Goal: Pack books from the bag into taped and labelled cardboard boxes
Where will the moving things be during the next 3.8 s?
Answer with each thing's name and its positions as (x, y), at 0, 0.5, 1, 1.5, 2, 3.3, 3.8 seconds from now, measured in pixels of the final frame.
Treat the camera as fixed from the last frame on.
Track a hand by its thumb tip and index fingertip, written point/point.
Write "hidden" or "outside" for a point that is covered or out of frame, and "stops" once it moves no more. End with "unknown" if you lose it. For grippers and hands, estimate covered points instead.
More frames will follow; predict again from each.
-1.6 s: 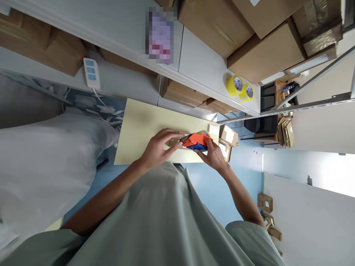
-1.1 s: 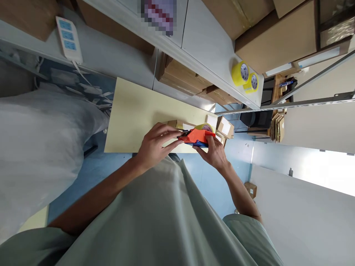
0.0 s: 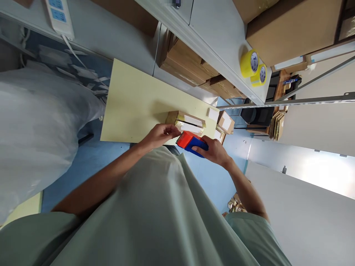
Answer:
orange and blue tape dispenser: (192, 143) (209, 139) (198, 121) (193, 122) (195, 125) (200, 129) (195, 129)
small cardboard box with white labels: (186, 123) (186, 123) (182, 124) (183, 124) (184, 127) (191, 129) (191, 129)
left hand: (185, 133)/(178, 135) (171, 119)/(166, 122) (174, 116)/(170, 119) (173, 119)/(171, 115) (174, 123)/(176, 119) (179, 130)/(181, 120) (179, 126)/(173, 124)
right hand: (190, 148)/(199, 146) (205, 139)/(217, 144) (192, 119)/(206, 128) (187, 120)/(202, 127) (187, 123)/(203, 131) (197, 130)/(205, 131) (195, 129)/(197, 128)

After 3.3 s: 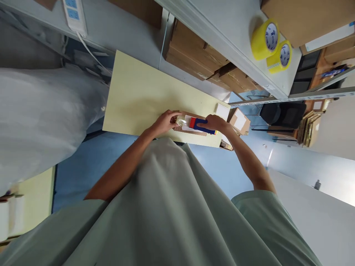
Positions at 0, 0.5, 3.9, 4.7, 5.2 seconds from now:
orange and blue tape dispenser: (201, 125) (196, 125) hidden (196, 145) (197, 145)
small cardboard box with white labels: (190, 124) (190, 125) (169, 103) stops
left hand: (178, 125)/(182, 115) (179, 120)/(173, 118) (152, 120)/(142, 107) (192, 147)/(191, 144) (194, 146)/(192, 143)
right hand: (197, 125)/(207, 127) (195, 124)/(199, 124) unknown

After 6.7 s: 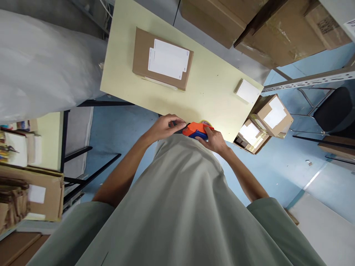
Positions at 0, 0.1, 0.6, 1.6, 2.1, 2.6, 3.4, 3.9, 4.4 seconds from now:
orange and blue tape dispenser: (197, 131) (197, 132) (201, 131) (218, 110) (215, 103) (212, 105) (202, 113) (205, 115) (217, 98)
small cardboard box with white labels: (163, 60) (163, 60) (163, 60) (163, 60) (163, 60) (163, 60) (179, 67) (181, 71) (183, 74)
left hand: (188, 126)/(186, 126) (187, 126)/(185, 126) (191, 123)/(188, 125) (176, 95)/(174, 98) (173, 86)/(170, 89) (169, 86)/(165, 89) (178, 83)/(174, 84) (175, 87)/(171, 85) (176, 88)/(171, 86)
right hand: (195, 136)/(201, 129) (195, 138)/(201, 130) (201, 135)/(206, 127) (214, 114)/(224, 109) (209, 107)/(220, 103) (206, 108)/(215, 106) (197, 117)/(202, 114) (201, 121)/(205, 117) (213, 102)/(216, 98)

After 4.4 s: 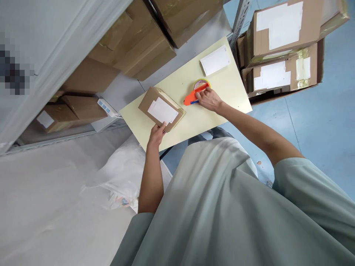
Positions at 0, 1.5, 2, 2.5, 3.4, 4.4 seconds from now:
orange and blue tape dispenser: (196, 94) (202, 114) (184, 121) (193, 124) hidden (188, 115)
small cardboard box with white labels: (162, 109) (159, 123) (154, 124) (157, 127) (156, 127) (149, 128)
left hand: (167, 120)/(165, 122) (175, 119)/(153, 108) (180, 129)/(163, 111) (176, 139)/(174, 121) (174, 138)/(176, 121) (170, 134)/(176, 121)
right hand: (196, 100)/(197, 93) (201, 119)/(202, 113) (185, 128)/(183, 123) (196, 130)/(194, 124) unknown

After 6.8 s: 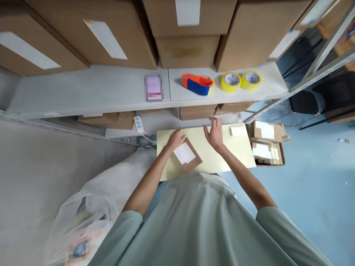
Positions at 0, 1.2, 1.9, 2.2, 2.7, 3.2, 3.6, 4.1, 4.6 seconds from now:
small cardboard box with white labels: (186, 154) (196, 154) (197, 154) (199, 157) (200, 152) (195, 152) (198, 151) stops
left hand: (185, 135)/(185, 130) (187, 157)/(183, 157) (186, 153)/(181, 159) (188, 157)/(186, 159) (187, 164)/(188, 156) (198, 149)/(197, 144) (221, 145)/(221, 141) (224, 145)/(224, 141) (229, 141)/(230, 139)
right hand: (204, 125)/(207, 119) (212, 151)/(209, 158) (208, 151)/(213, 160) (210, 156)/(214, 164) (214, 162)/(212, 155) (233, 143)/(230, 140) (236, 136)/(232, 133) (237, 135)/(232, 134) (238, 133)/(236, 133)

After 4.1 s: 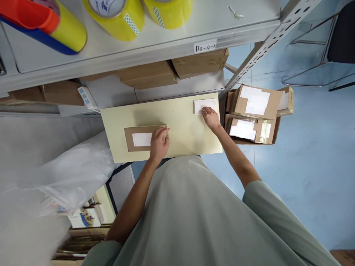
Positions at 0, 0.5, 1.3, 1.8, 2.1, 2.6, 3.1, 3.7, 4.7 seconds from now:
white label sheet: (205, 106) (204, 106) hidden hidden hidden (223, 115) (146, 125) (93, 144) (80, 152)
left hand: (167, 135)/(171, 129) (176, 130)/(181, 125) (207, 116)/(215, 106) (207, 117)/(214, 104) (206, 118)/(213, 105) (199, 116)/(200, 115) (141, 135)/(154, 132) outside/(22, 124) outside/(28, 119)

